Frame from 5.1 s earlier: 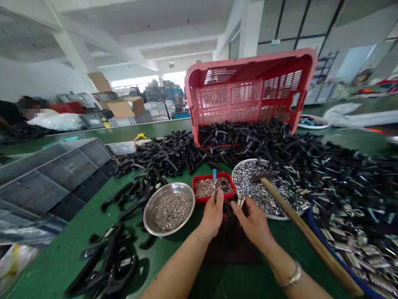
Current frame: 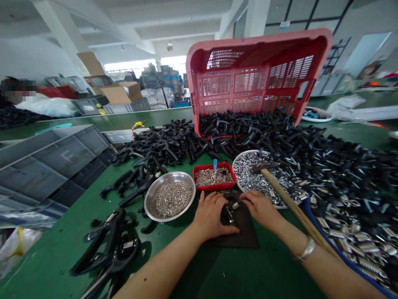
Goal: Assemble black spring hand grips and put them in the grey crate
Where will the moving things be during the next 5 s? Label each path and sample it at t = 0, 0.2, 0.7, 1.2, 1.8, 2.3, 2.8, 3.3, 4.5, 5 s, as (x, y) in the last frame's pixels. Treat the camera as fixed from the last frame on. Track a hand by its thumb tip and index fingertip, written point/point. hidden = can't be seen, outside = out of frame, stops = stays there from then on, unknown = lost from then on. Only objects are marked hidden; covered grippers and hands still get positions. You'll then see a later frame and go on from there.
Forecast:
wooden-handled hammer: (295, 209) (295, 209) (295, 209) (297, 209) (278, 231) (298, 212) (284, 207) stops
small blue-handled screwdriver: (215, 167) (215, 167) (215, 167) (215, 167) (215, 167) (215, 167) (215, 167) (215, 167) (245, 189) (244, 185)
left hand: (239, 236)/(229, 203) (238, 233)/(228, 203) (239, 232)/(226, 194) (238, 233)/(225, 194) (238, 233)/(225, 194) (237, 235)/(225, 194) (237, 214)/(231, 203) (221, 194)/(216, 190) (219, 198)/(215, 188) (219, 198)/(216, 188)
right hand: (245, 199)/(240, 200) (245, 200)/(238, 202) (249, 205)/(238, 200) (285, 203)/(284, 200) (295, 259)/(284, 227) (294, 219)/(296, 197) (253, 208)/(241, 197) (235, 201)/(235, 201) (234, 191)/(241, 188) (231, 186)/(239, 185)

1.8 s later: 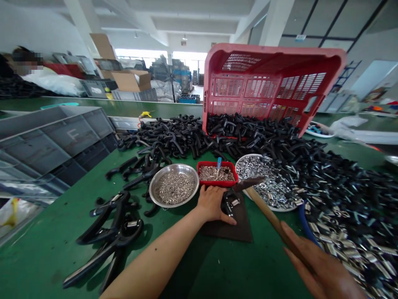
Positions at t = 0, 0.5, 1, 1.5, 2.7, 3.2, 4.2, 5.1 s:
wooden-handled hammer: (276, 224) (294, 212) (281, 208) stops
small blue-handled screwdriver: (219, 165) (219, 165) (219, 165) (219, 165) (247, 188) (246, 184) (243, 181) (239, 180)
left hand: (236, 226)/(226, 190) (235, 227)/(226, 190) (238, 208)/(232, 199) (223, 189)/(218, 186) (221, 193)/(217, 184) stops
right hand: (287, 251)/(281, 223) (289, 218)/(292, 200) (252, 205)/(242, 194) (235, 198)/(235, 198) (237, 188)/(243, 186) (234, 183)/(241, 184) (229, 184)/(234, 182) (227, 181)/(231, 177)

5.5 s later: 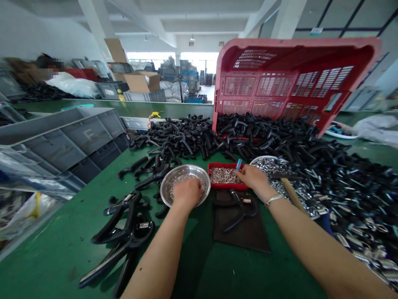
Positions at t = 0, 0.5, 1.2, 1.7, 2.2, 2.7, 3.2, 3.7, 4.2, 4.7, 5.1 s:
black spring hand grip: (239, 208) (239, 208) (243, 209) (243, 210) (239, 212) (239, 212) (235, 210) (237, 208) (245, 210) stops
left hand: (206, 191)/(202, 190) (194, 187)/(193, 187) (239, 205)/(237, 203) (237, 205)/(235, 203) (243, 198)/(239, 204) (241, 194)/(236, 198) (231, 198)/(234, 195) (232, 201)/(233, 200) (242, 201)/(243, 201) (243, 203)/(243, 203) (243, 205)/(241, 204)
right hand: (235, 170)/(241, 175) (192, 185)/(194, 179) (258, 199)/(254, 199) (259, 202)/(254, 202) (244, 201)/(239, 200) (247, 202)/(245, 204) (245, 204)/(243, 205) (251, 214)/(241, 205) (257, 224)/(249, 210) stops

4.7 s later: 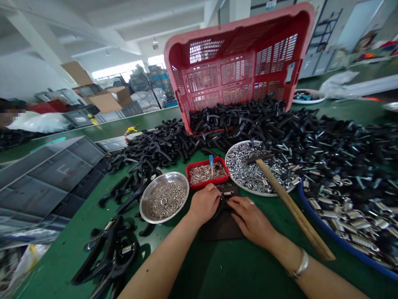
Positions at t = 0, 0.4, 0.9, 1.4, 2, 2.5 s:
wooden-handled hammer: (287, 199) (287, 199) (286, 198) (274, 222) (291, 207) (283, 217)
left hand: (219, 196)/(220, 197) (219, 198)/(220, 197) (222, 211)/(225, 199) (220, 217)/(224, 199) (217, 217)/(223, 199) (215, 216)/(209, 193)
right hand: (235, 213)/(226, 202) (235, 214)/(225, 204) (287, 202)/(283, 190) (299, 255)/(283, 224) (302, 246)/(295, 214) (288, 254)/(280, 222)

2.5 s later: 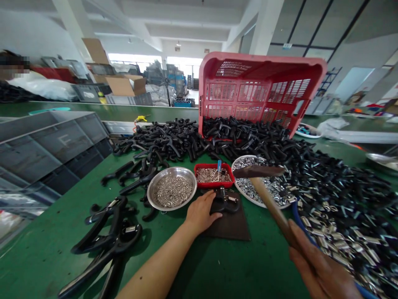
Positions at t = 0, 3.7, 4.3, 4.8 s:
wooden-handled hammer: (283, 224) (278, 195) stops
steel coil spring: hidden hidden (344, 210) (322, 220)
right hand: (289, 251)/(289, 222) (344, 206)/(343, 202) (343, 205)/(337, 207) (329, 218)/(325, 217)

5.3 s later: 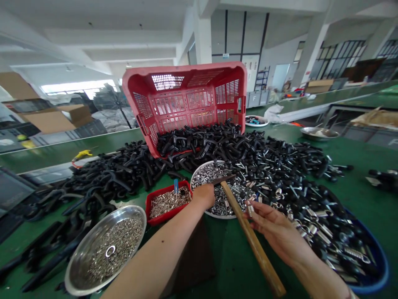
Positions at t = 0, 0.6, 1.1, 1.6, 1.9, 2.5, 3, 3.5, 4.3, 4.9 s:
steel coil spring: (250, 209) (206, 218) (200, 223) (201, 218) (206, 221) (204, 215) (174, 231) (183, 225) (168, 221) (173, 223)
black plastic grip handle: hidden hidden hidden hidden hidden (173, 220) (177, 256) (176, 260) (172, 247) (171, 251)
left hand: (213, 196)/(214, 193) (202, 215)/(201, 214) (191, 221)/(192, 223) (191, 221)/(191, 216) (172, 176)/(179, 173) (174, 200)/(179, 199) (182, 237)/(187, 238) (175, 228)/(188, 244) (169, 221)/(179, 228) (172, 223)/(178, 234)
right hand: (254, 212)/(248, 202) (214, 223)/(210, 211) (200, 227)/(198, 220) (202, 223)/(202, 206) (208, 227)/(207, 210) (205, 220)/(206, 201) (180, 231)/(167, 224) (178, 227)/(176, 221) (212, 194)/(213, 196) (179, 228)/(175, 222)

